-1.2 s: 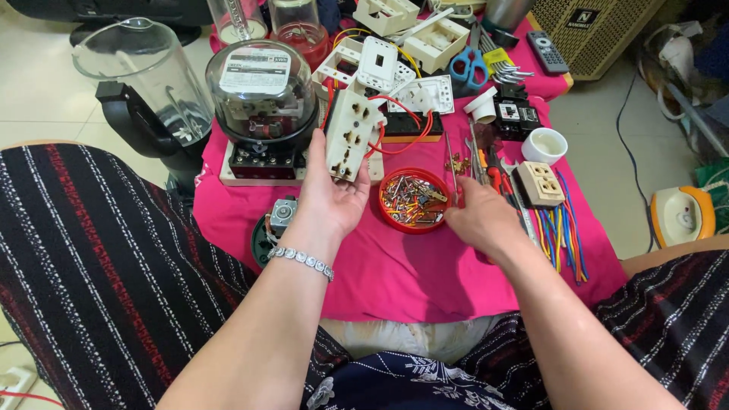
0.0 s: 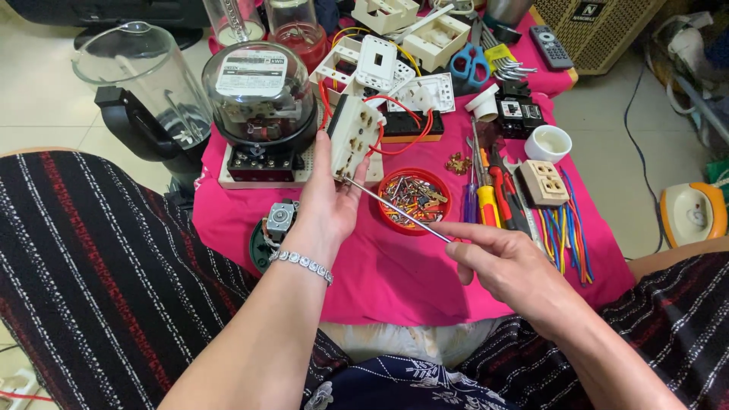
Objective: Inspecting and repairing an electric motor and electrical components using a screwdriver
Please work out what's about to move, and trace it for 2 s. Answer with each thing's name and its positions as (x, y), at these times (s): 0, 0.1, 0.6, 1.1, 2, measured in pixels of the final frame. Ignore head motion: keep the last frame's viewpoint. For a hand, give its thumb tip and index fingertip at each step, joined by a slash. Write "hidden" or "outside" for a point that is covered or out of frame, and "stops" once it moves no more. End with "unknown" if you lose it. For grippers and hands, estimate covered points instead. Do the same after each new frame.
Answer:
white power strip with red wires: (353, 137) (355, 136) (361, 132) (362, 130) (401, 147)
long screwdriver with red handle: (427, 228) (426, 227) (434, 231) (430, 224) (458, 224)
left hand: (320, 136)/(346, 145) (322, 135)/(346, 143) (329, 128)/(354, 140) (333, 129)/(350, 140) (373, 139)/(385, 147)
right hand: (454, 250)/(433, 233) (460, 251)/(435, 235) (468, 233)/(471, 268) (457, 245)/(438, 234) (483, 249)/(477, 245)

